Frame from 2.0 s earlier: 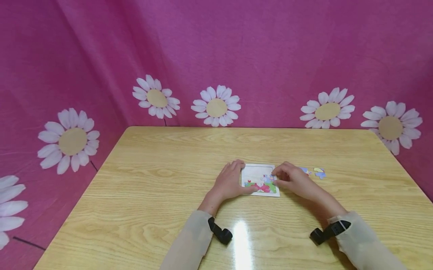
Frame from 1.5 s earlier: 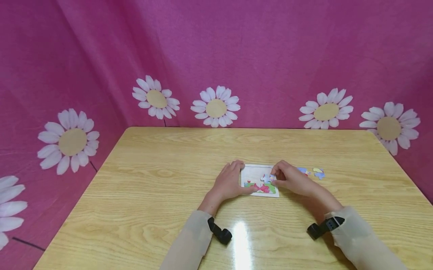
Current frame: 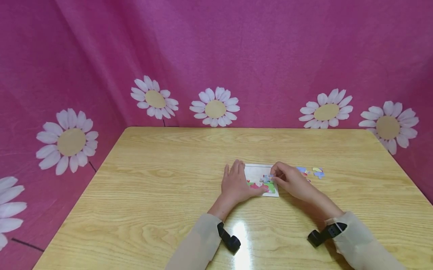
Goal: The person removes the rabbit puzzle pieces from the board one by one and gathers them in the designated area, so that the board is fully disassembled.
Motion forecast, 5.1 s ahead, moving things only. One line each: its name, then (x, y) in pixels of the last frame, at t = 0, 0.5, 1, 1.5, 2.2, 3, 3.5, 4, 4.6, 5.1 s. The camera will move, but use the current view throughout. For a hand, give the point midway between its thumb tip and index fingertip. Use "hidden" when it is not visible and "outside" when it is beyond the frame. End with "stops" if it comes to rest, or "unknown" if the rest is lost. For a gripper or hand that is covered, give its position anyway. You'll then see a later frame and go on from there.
light blue and white puzzle piece: (268, 178) (270, 178) (282, 180) (300, 180) (319, 183) (322, 184) stops
left hand: (256, 174) (256, 174) (255, 173) (256, 174) (256, 174) (256, 174) (256, 174) (254, 174) (248, 175) (246, 175)
right hand: (272, 175) (275, 174) (287, 175) (304, 176) (322, 179) (325, 179) (323, 179) (306, 178) (274, 177) (255, 182)

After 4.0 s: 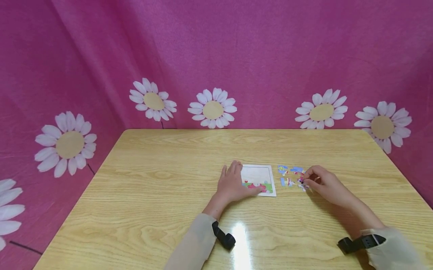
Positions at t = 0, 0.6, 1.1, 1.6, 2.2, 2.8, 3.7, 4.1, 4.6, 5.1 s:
green corner puzzle piece with small red tab: (247, 185) (247, 185) (247, 185) (246, 186) (246, 185) (248, 185) (274, 188) (285, 193) (289, 196) (289, 197)
right hand: (304, 178) (272, 178) (254, 182) (249, 183) (250, 182) (251, 179) (276, 183) (287, 187) (291, 190) (290, 190)

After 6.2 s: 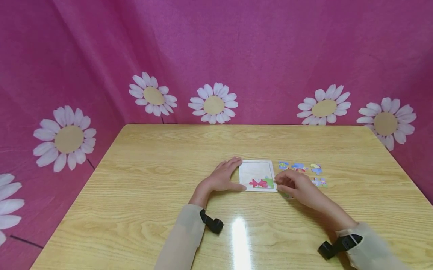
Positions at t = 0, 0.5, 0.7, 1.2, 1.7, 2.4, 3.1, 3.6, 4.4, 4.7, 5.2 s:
pinkish red puzzle piece: (258, 184) (258, 184) (256, 183) (256, 183) (258, 184) (265, 183) (287, 187) (299, 191) (307, 194) stops
right hand: (276, 182) (262, 180) (262, 181) (262, 180) (264, 179) (272, 179) (292, 182) (304, 186) (312, 189) stops

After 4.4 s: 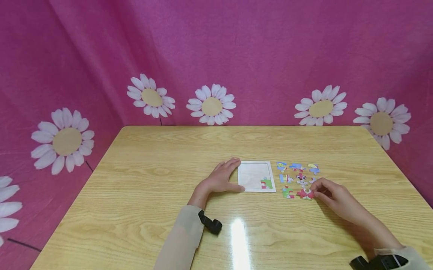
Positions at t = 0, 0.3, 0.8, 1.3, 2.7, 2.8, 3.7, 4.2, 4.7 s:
green corner puzzle piece with pink edge: (267, 184) (267, 184) (267, 184) (267, 184) (267, 183) (267, 183) (286, 185) (307, 189) (324, 194)
right hand: (310, 189) (310, 189) (310, 189) (303, 186) (267, 180) (268, 179) (289, 179) (308, 182) (324, 187)

